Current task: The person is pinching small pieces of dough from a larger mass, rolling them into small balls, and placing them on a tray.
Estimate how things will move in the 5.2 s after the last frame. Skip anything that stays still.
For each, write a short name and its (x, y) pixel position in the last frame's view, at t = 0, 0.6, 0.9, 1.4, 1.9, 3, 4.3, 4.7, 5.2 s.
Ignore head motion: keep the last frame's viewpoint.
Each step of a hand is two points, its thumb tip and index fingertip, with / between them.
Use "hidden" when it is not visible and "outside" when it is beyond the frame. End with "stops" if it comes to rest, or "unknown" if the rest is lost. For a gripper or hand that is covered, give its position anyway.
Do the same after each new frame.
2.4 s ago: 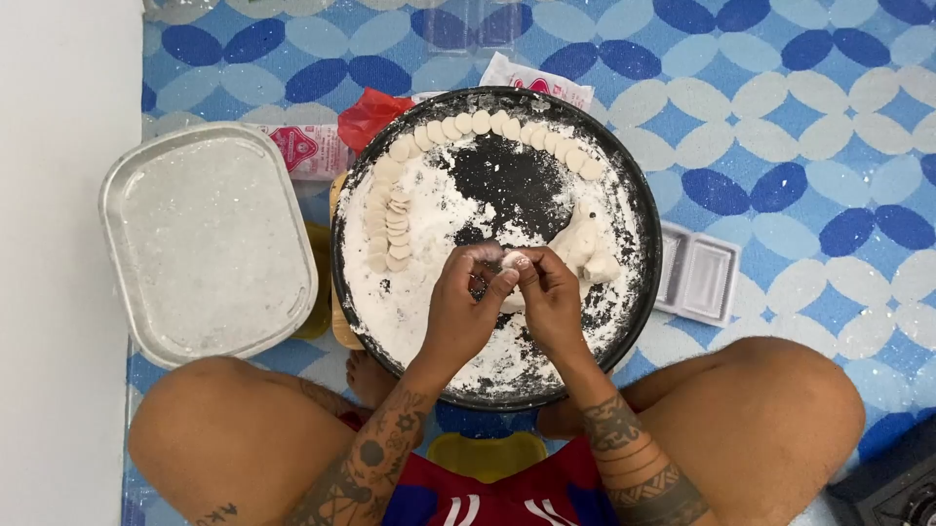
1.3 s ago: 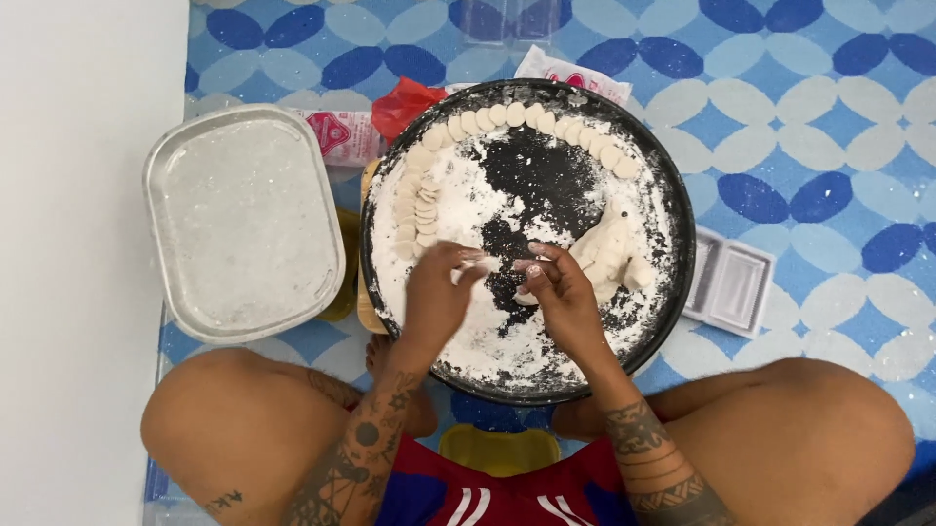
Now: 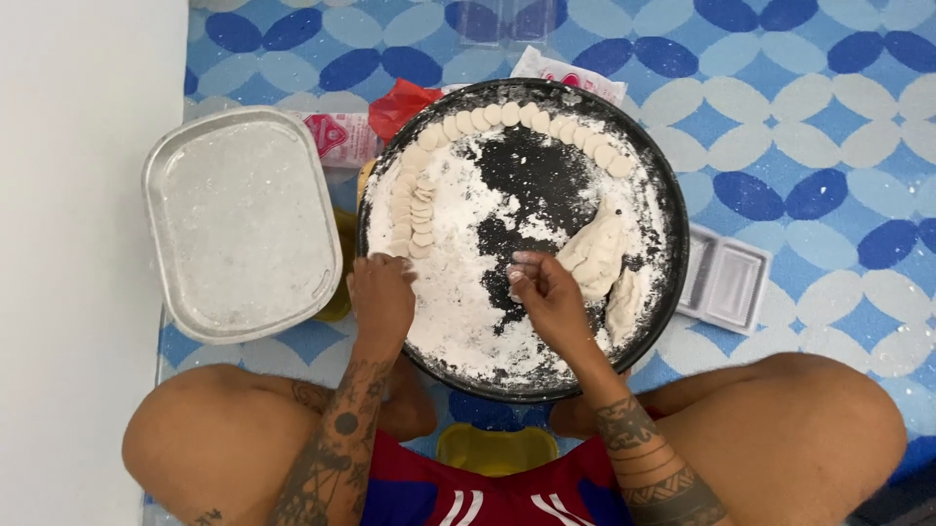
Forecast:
small dough piece shaped into a disc: (408, 269) (536, 259) (541, 253) (536, 248) (527, 263) stops
left hand: (406, 273)/(405, 278) (537, 276)/(528, 236) (538, 263)/(538, 242) (532, 257)/(525, 233) (529, 262)/(527, 250) (532, 268)/(515, 237) (512, 259)/(500, 246) (519, 257)/(507, 233) (519, 252)/(503, 232)
right hand: (516, 278)/(517, 257) (542, 254)/(529, 250) (546, 261)/(536, 252) (544, 263)/(537, 245) (546, 263)/(539, 232) (544, 264)/(537, 255) (523, 278)/(530, 256) stops

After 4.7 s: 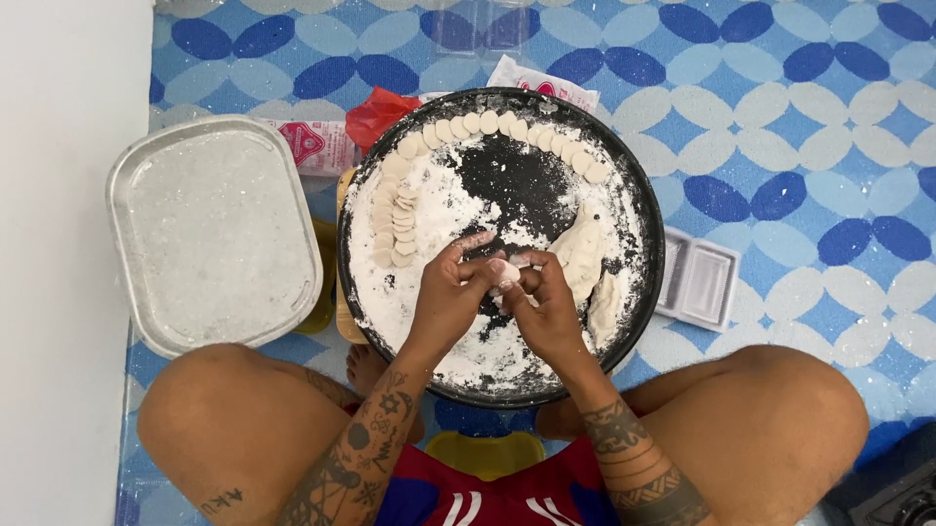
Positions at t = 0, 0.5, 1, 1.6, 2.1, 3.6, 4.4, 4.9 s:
small dough piece shaped into a disc: (507, 273) (512, 273) (510, 276) (505, 278) (502, 271) hidden (409, 187) (409, 187)
left hand: (506, 263)/(493, 239) (506, 259)/(488, 239) (505, 260)/(487, 236) (508, 263)/(483, 236) (495, 273)/(481, 237) (400, 186)/(401, 188) (475, 277)/(467, 251) (492, 300)/(501, 282)
right hand: (510, 283)/(516, 260) (515, 283)/(516, 256) (514, 279)/(502, 261) (509, 287)/(511, 244) (513, 280)/(526, 238) (508, 298)/(505, 276) (504, 294)/(504, 277) (494, 293)/(485, 295)

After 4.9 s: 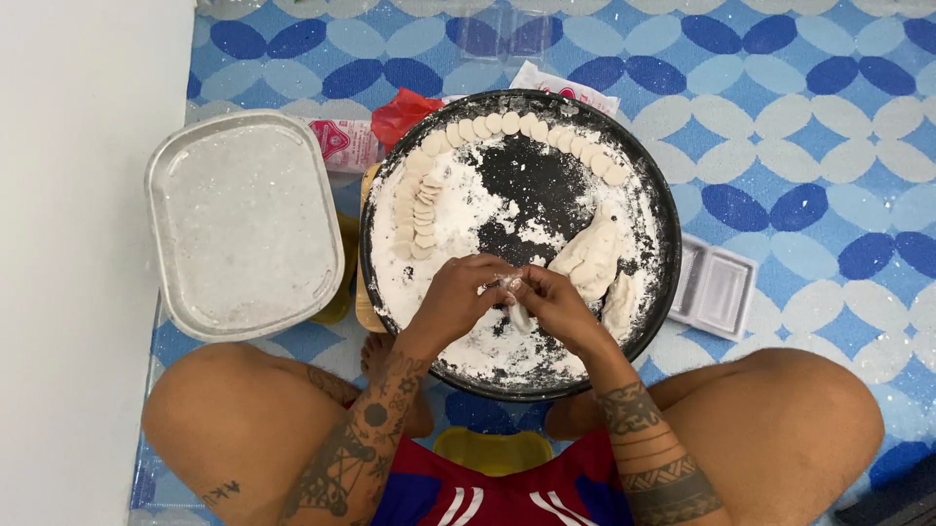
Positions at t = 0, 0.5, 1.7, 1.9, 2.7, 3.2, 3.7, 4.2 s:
small dough piece shaped into a disc: hidden (498, 281) (418, 277) (407, 276) (396, 277) (433, 279) (482, 281) (511, 271)
left hand: (509, 292)/(519, 275) (499, 276)/(510, 281) (425, 283)/(403, 283) (407, 277)/(404, 282) (394, 281)/(393, 280) (392, 281)/(395, 271) (482, 283)/(485, 277) (508, 266)/(500, 257)
right hand: (512, 286)/(503, 288) (515, 299)/(510, 302) (510, 310)/(510, 300) (509, 310)/(509, 301) (510, 300)/(514, 287) (509, 305)/(514, 295) (490, 290)/(494, 269) (531, 269)/(527, 263)

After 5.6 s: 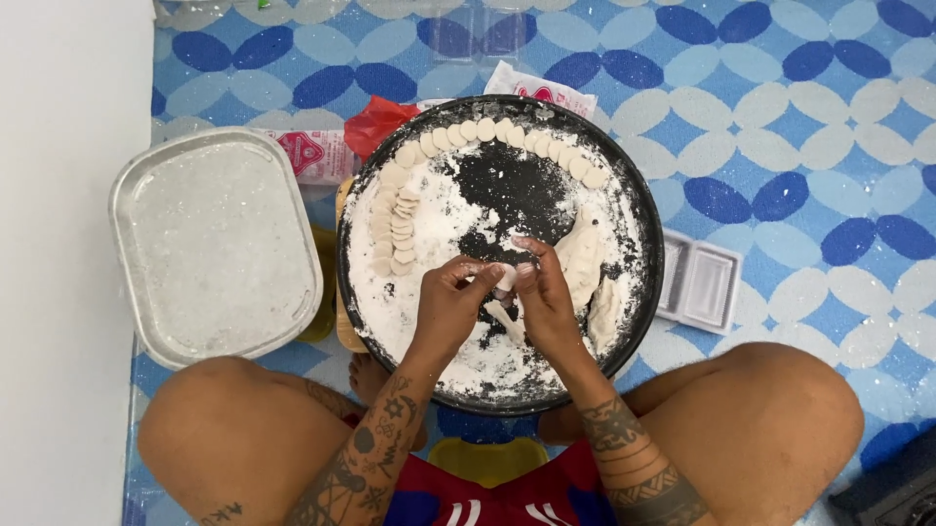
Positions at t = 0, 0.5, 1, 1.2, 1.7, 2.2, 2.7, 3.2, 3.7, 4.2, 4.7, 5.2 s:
left hand: (501, 266)/(501, 266) (505, 268)/(505, 271) (496, 264)/(497, 272) (500, 264)/(504, 273) (497, 272)/(499, 279) (496, 255)/(495, 247) (507, 276)/(486, 246) (500, 278)/(483, 256) (497, 271)/(484, 254) (502, 277)/(483, 251) (501, 277)/(479, 253) (505, 268)/(492, 254)
right hand: (528, 264)/(514, 239) (524, 264)/(504, 244) (513, 272)/(498, 258) (504, 278)/(502, 258) (504, 281)/(514, 254) (516, 273)/(516, 241) (514, 272)/(508, 268) (521, 263)/(512, 269) (505, 275)/(510, 258) (514, 267)/(509, 267) (507, 272)/(502, 281) (516, 265)/(522, 243)

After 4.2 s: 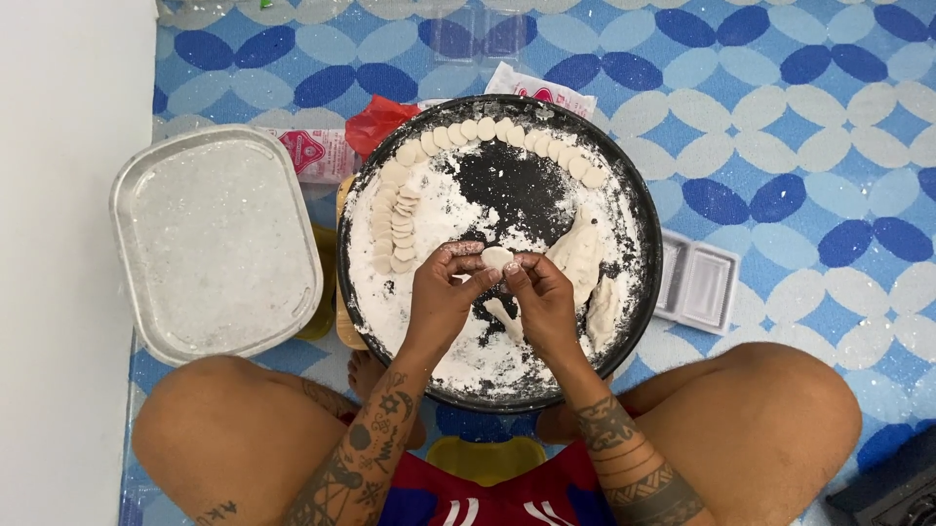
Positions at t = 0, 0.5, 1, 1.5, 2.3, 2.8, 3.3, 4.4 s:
left hand: (501, 275)/(482, 249) (500, 275)/(478, 251) (504, 266)/(491, 253) (499, 263)/(494, 258) (496, 273)/(485, 250) (494, 272)/(479, 252) (495, 274)/(497, 264) (497, 278)/(487, 256)
right hand: (513, 265)/(508, 265) (506, 270)/(501, 279) (515, 264)/(521, 242) (511, 267)/(508, 258) (508, 269)/(509, 255) (502, 282)/(510, 251) (505, 274)/(500, 268) (499, 286)/(503, 257)

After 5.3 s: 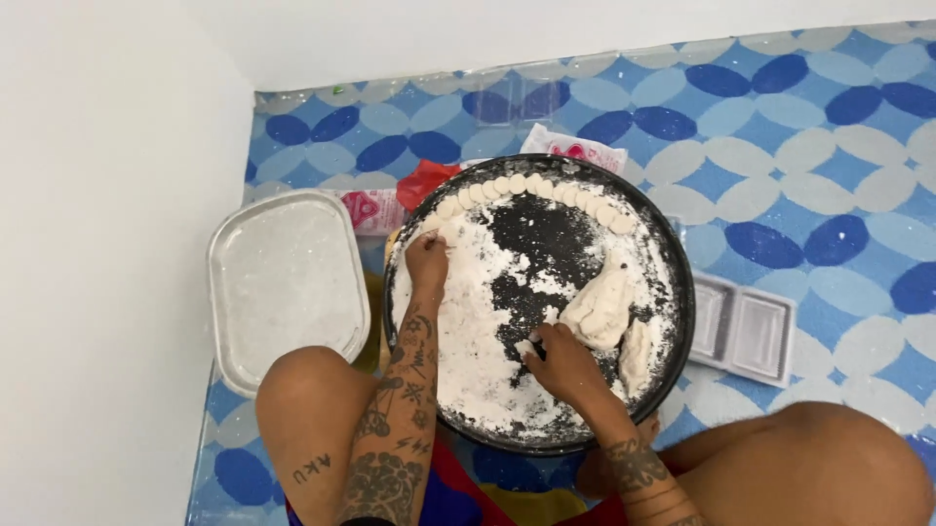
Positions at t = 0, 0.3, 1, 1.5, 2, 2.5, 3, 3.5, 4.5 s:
short strip of dough: (526, 349) (527, 349) (525, 322) (515, 304) (519, 326) (506, 341) (496, 346) (496, 346) hidden
small pinch of dough: hidden hidden hidden hidden (499, 301) (431, 274) (484, 304) (476, 313) (427, 324)
left hand: (441, 238)/(441, 235) (444, 236)/(437, 233) (496, 259)/(496, 252) (524, 319)/(531, 285) (499, 302)/(506, 301) (431, 281)/(435, 260) (486, 307)/(486, 301) (472, 315)/(471, 300) (419, 338)/(416, 339)
right hand: (525, 355)/(533, 341) (526, 363)/(534, 346) (524, 339)/(523, 321) (530, 306)/(525, 300) (511, 332)/(516, 318) (514, 353)/(519, 307) (503, 328)/(507, 307) (507, 317)/(510, 302) (505, 340)/(504, 324)

